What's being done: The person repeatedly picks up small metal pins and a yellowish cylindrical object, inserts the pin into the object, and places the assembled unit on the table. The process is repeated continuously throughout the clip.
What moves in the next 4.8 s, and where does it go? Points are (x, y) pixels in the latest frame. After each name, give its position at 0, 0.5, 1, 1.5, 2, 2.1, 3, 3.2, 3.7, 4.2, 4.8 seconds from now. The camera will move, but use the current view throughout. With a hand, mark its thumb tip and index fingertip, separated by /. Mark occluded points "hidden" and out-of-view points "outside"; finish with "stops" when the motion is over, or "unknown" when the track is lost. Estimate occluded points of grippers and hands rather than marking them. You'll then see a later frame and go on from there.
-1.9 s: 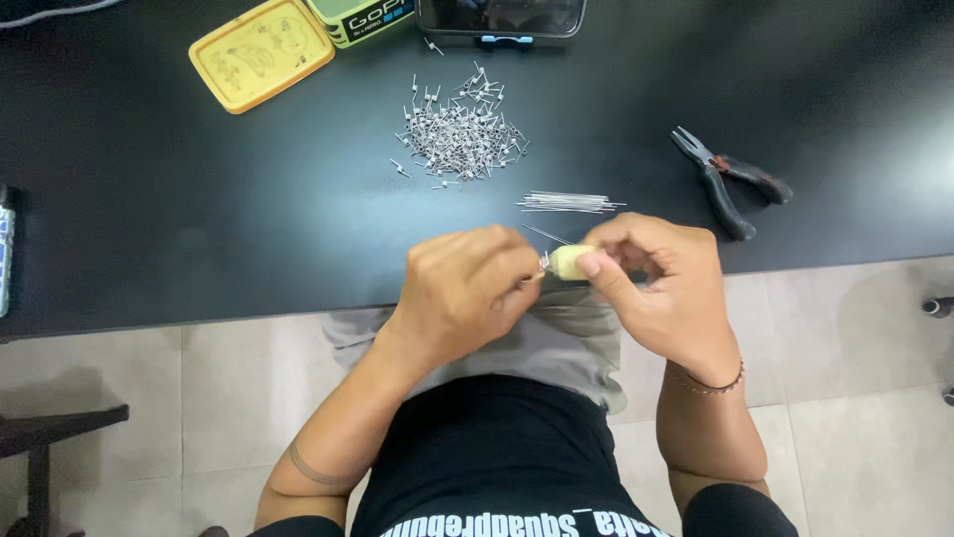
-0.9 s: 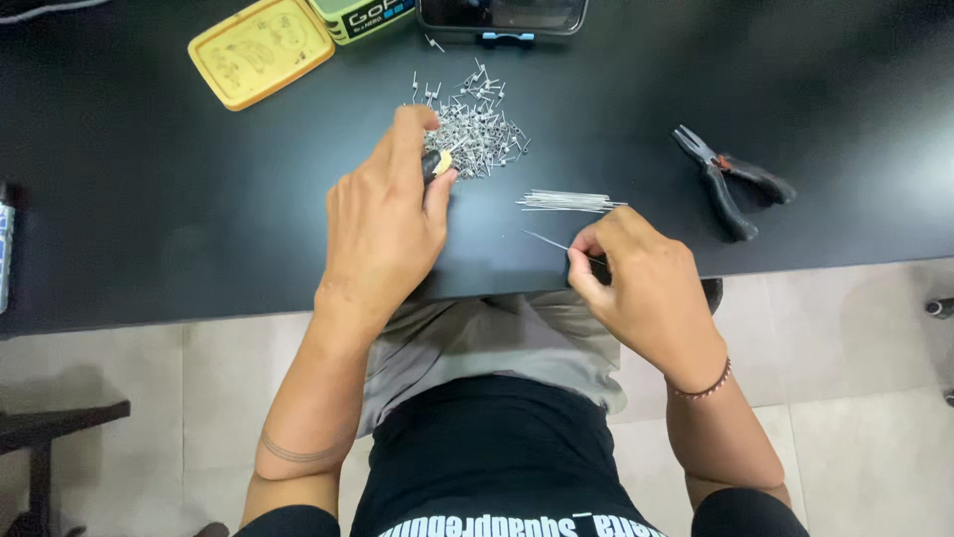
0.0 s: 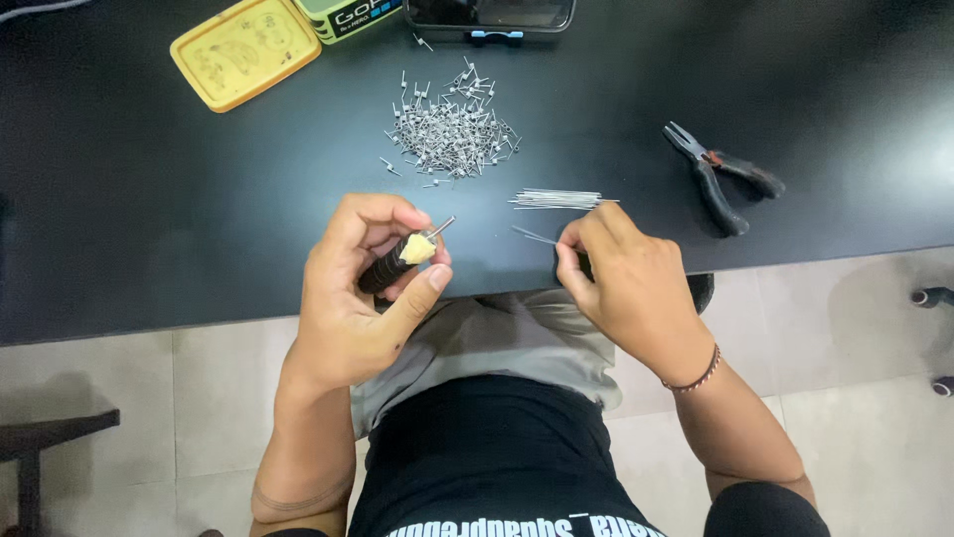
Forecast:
black-handled winding tool with yellow tape and metal rod: (410, 252) (474, 302) (498, 343) (498, 338) (483, 278) (483, 280) (511, 281) (515, 280) (504, 269) (504, 266) (508, 278)
yellowish cylindrical winding cap: (586, 264) (632, 269) (621, 319) (619, 322) (573, 273) (572, 260) (550, 275) (553, 271) (553, 260) stops
thin metal pin: (543, 239) (553, 244) (526, 338) (525, 335) (517, 290) (517, 290) (525, 246) (532, 299) (521, 241) (527, 253) (532, 256)
left hand: (446, 269)/(419, 230) (479, 319)/(489, 289) (508, 341)/(510, 334) (507, 341)/(510, 329) (485, 293)/(502, 272) (498, 296)/(502, 275) (513, 299)/(506, 267) (517, 290)/(547, 250) (518, 291)/(495, 249) (531, 277)/(556, 227) (524, 294)/(560, 234)
right hand: (566, 248)/(574, 251) (574, 250)/(559, 235) (556, 297)/(538, 314) (563, 295)/(540, 314) (577, 284)/(549, 276) (581, 275)/(576, 257) (565, 252)/(598, 289) (574, 243)/(547, 251) (552, 261)/(562, 254) (552, 263)/(563, 237) (547, 263)/(548, 263)

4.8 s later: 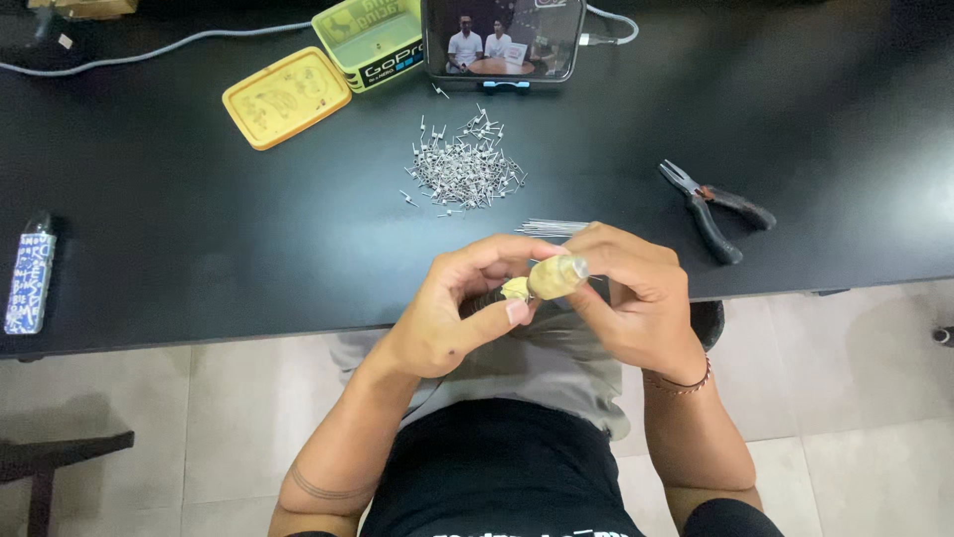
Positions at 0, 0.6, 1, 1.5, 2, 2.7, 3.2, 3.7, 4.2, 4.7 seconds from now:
black-handled winding tool with yellow tape and metal rod: (514, 289) (515, 293) (519, 293) (515, 289) (525, 289) (525, 283) (523, 284) (523, 286) (518, 282) (452, 204)
yellowish cylindrical winding cap: (556, 276) (564, 286) (566, 289) (560, 284) (564, 284) (566, 277) (570, 278) (562, 281) (575, 271) (588, 289)
thin metal pin: (536, 272) (541, 275) (545, 320) (542, 308) (539, 297) (541, 284) (541, 280) (540, 279) (538, 274) (470, 188)
left hand: (529, 303)/(561, 251) (536, 304)/(566, 263) (531, 315)/(568, 251) (521, 304)/(560, 264) (522, 299)/(553, 269) (527, 293)/(519, 273) (529, 300)/(540, 254) (525, 297)/(521, 267) (525, 306)/(520, 263) (490, 234)/(446, 192)
right hand: (551, 279)/(551, 279) (571, 292)/(572, 249) (569, 294)/(579, 279) (561, 301)/(572, 275) (561, 291)/(569, 252) (570, 283)/(575, 269) (573, 288)/(570, 265) (571, 273)/(571, 287) (580, 281)/(572, 249) (547, 327)/(569, 279)

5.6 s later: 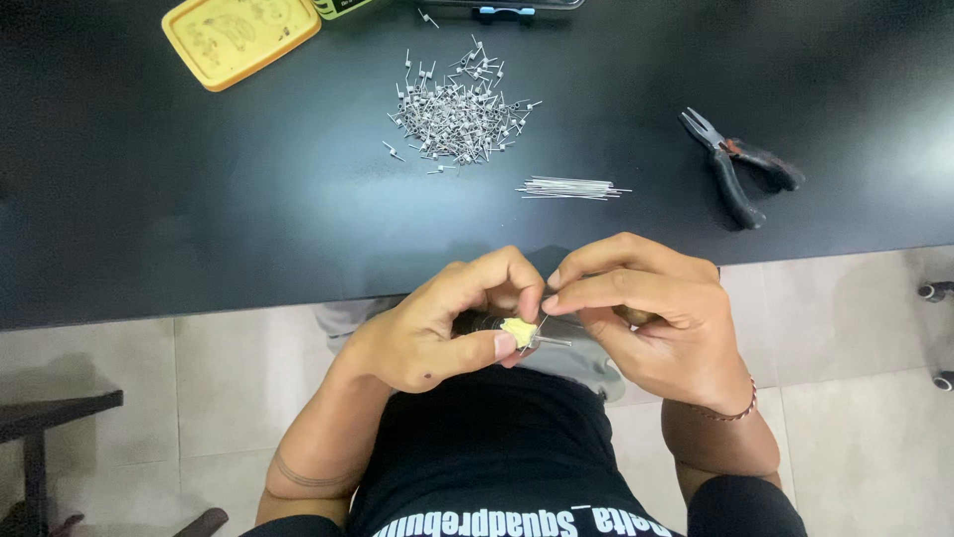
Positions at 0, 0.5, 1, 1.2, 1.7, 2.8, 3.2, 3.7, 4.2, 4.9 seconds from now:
black-handled winding tool with yellow tape and metal rod: (513, 331) (503, 277) (505, 269) (512, 269) (515, 271) (515, 270) (516, 270) (513, 264) (523, 251) (509, 262)
yellowish cylindrical winding cap: (637, 316) (629, 311) (579, 258) (557, 262) (562, 262) (557, 260) (558, 263) (559, 256) (569, 247) (563, 253)
thin metal pin: (538, 328) (528, 284) (539, 277) (538, 284) (536, 303) (524, 233) (535, 265) (533, 276) (543, 256) (532, 252)
left hand: (522, 336)/(520, 323) (510, 293)/(525, 270) (510, 283)/(526, 263) (524, 286)/(532, 264) (520, 290)/(531, 264) (516, 282)/(568, 236) (519, 287)/(510, 258) (520, 272)/(514, 251) (526, 265)/(534, 234) (510, 286)/(509, 251)
right hand: (568, 292)/(550, 309) (551, 307)/(537, 286) (586, 280)/(593, 244) (573, 266)/(572, 254) (562, 275)/(570, 243) (560, 263)/(567, 218) (575, 231)/(612, 276) (565, 255)/(572, 252) (580, 256)/(584, 235) (567, 271)/(560, 233)

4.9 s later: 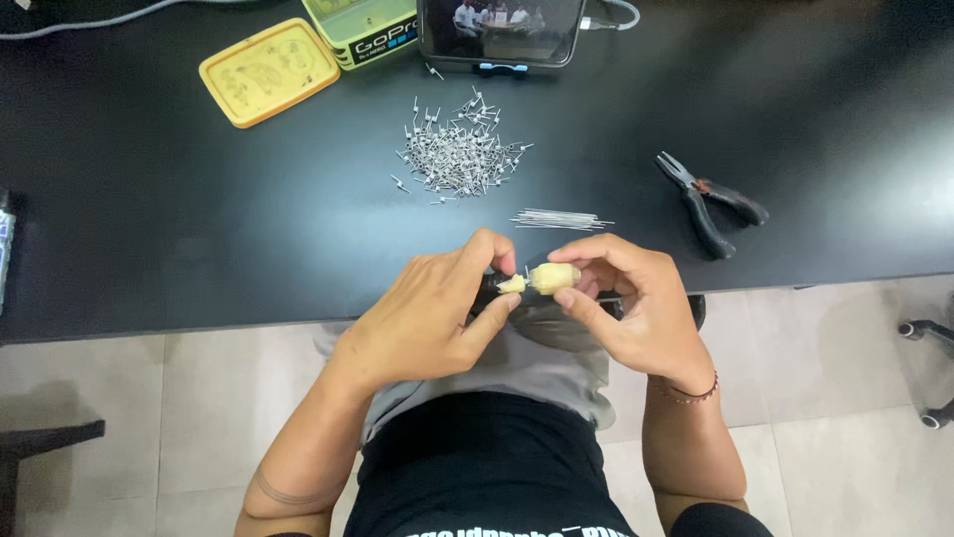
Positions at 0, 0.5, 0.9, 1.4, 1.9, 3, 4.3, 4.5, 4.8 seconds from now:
black-handled winding tool with yellow tape and metal rod: (507, 283) (525, 278) (511, 275) (442, 187) (427, 250) (506, 336) (504, 285) (511, 289) (518, 292)
yellowish cylindrical winding cap: (555, 277) (562, 277) (608, 240) hidden hidden hidden (545, 278) (555, 281) (555, 285)
bundle of straight metal pins: (559, 219) (559, 219) (559, 219) (563, 220) (556, 254) (543, 253) stops
thin metal pin: hidden hidden hidden hidden hidden (525, 340) (530, 301) stops
left hand: (508, 305)/(508, 274) (517, 280)/(516, 293) (519, 301)/(506, 265) (479, 225)/(437, 170) (459, 262)/(424, 227) (513, 338)/(512, 330) (515, 299)/(521, 280) (518, 306)/(517, 279) (516, 303)/(553, 263)
right hand: (559, 294)/(552, 259) (574, 247)/(575, 312) (623, 244)/(602, 210) (582, 234)/(575, 212) (582, 242)/(572, 246) (559, 297)/(540, 318) (561, 285)/(555, 269) (555, 281)/(570, 278) (574, 255)/(559, 286)

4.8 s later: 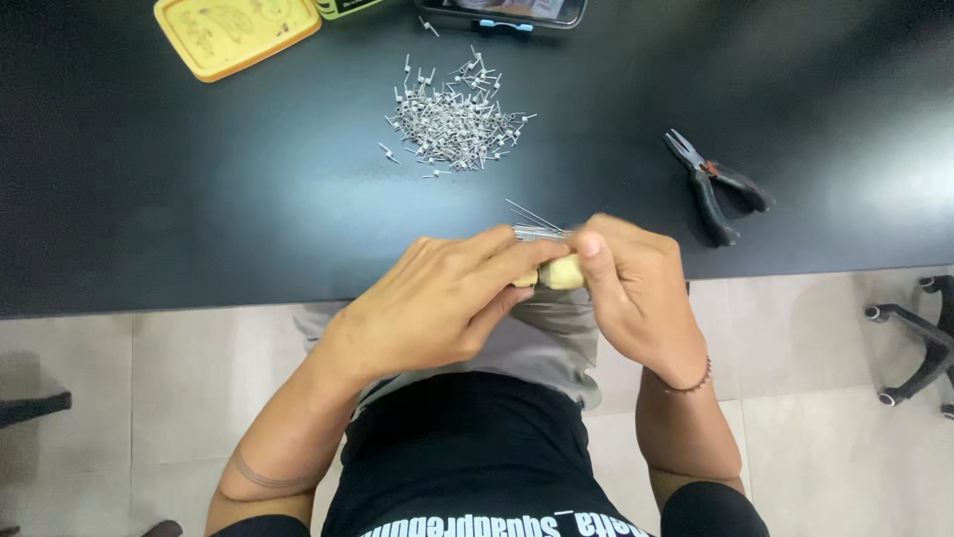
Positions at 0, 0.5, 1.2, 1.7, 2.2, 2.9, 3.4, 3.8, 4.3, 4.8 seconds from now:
black-handled winding tool with yellow tape and metal rod: (523, 277) (518, 271) (502, 258) (511, 258) (489, 258) (453, 258) (514, 328) (515, 326) (508, 276) (507, 270)
yellowish cylindrical winding cap: (563, 272) (554, 265) (547, 254) (554, 255) (589, 253) (640, 250) (634, 271) (628, 288) (621, 312) (587, 259)
thin metal pin: (530, 290) (527, 277) (522, 260) (530, 253) hidden hidden hidden hidden hidden hidden
thin metal pin: hidden hidden hidden hidden hidden hidden (534, 334) (534, 329) (532, 284) (535, 277)
left hand: (521, 290)/(563, 247) (514, 280)/(558, 234) (506, 273)/(498, 245) (510, 257)/(502, 252) (417, 179)/(450, 120) (472, 271)/(455, 243) (525, 338)/(520, 323) (521, 335)/(521, 322) (514, 291)/(531, 269) (518, 291)/(523, 264)
right hand: (589, 240)/(565, 271) (576, 236)/(543, 236) (554, 255)/(561, 255) (567, 228)/(586, 295) (586, 235)/(572, 227) (591, 233)/(589, 242) (576, 284)/(554, 305) (578, 282)/(552, 303) (553, 302)/(540, 290) (588, 278)/(592, 244)

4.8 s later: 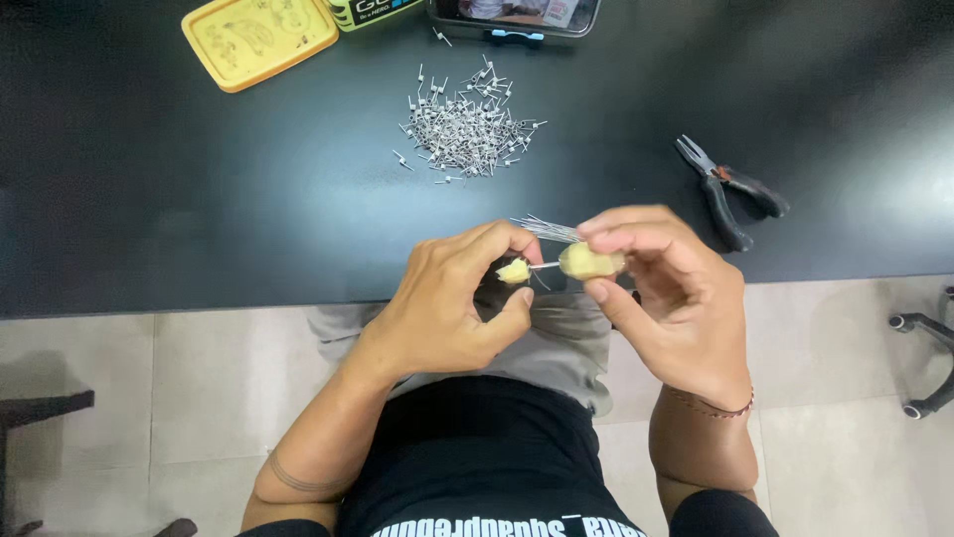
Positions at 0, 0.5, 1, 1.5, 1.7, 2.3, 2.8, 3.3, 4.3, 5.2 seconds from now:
black-handled winding tool with yellow tape and metal rod: (511, 272) (517, 271) (523, 269) (520, 263) (520, 265) (520, 260) (492, 253) (459, 246) (521, 331) (503, 266)
yellowish cylindrical winding cap: (590, 261) (562, 265) (563, 263) (561, 260) (560, 262) (562, 256) (604, 255) (646, 254) (627, 277) (601, 264)
thin metal pin: (540, 279) (543, 301) (537, 274) (533, 273) (537, 255) (539, 255) hidden hidden hidden hidden
thin metal pin: hidden hidden hidden hidden hidden hidden hidden (567, 214) (541, 335) (535, 274)
left hand: (522, 292)/(528, 266) (529, 286)/(527, 272) (522, 276)/(537, 259) (520, 275)/(522, 263) (515, 273)/(532, 243) (525, 265)/(517, 252) (413, 177)/(446, 101) (486, 261)/(464, 234) (534, 334)/(527, 322) (505, 285)/(522, 260)
right hand: (591, 280)/(595, 247) (568, 280)/(573, 244) (565, 283)/(585, 256) (565, 278)/(580, 251) (580, 233)/(599, 288) (579, 228)/(585, 293) (575, 241)/(573, 224) (602, 229)/(599, 239) (590, 278)/(554, 306) (567, 306)/(537, 272)

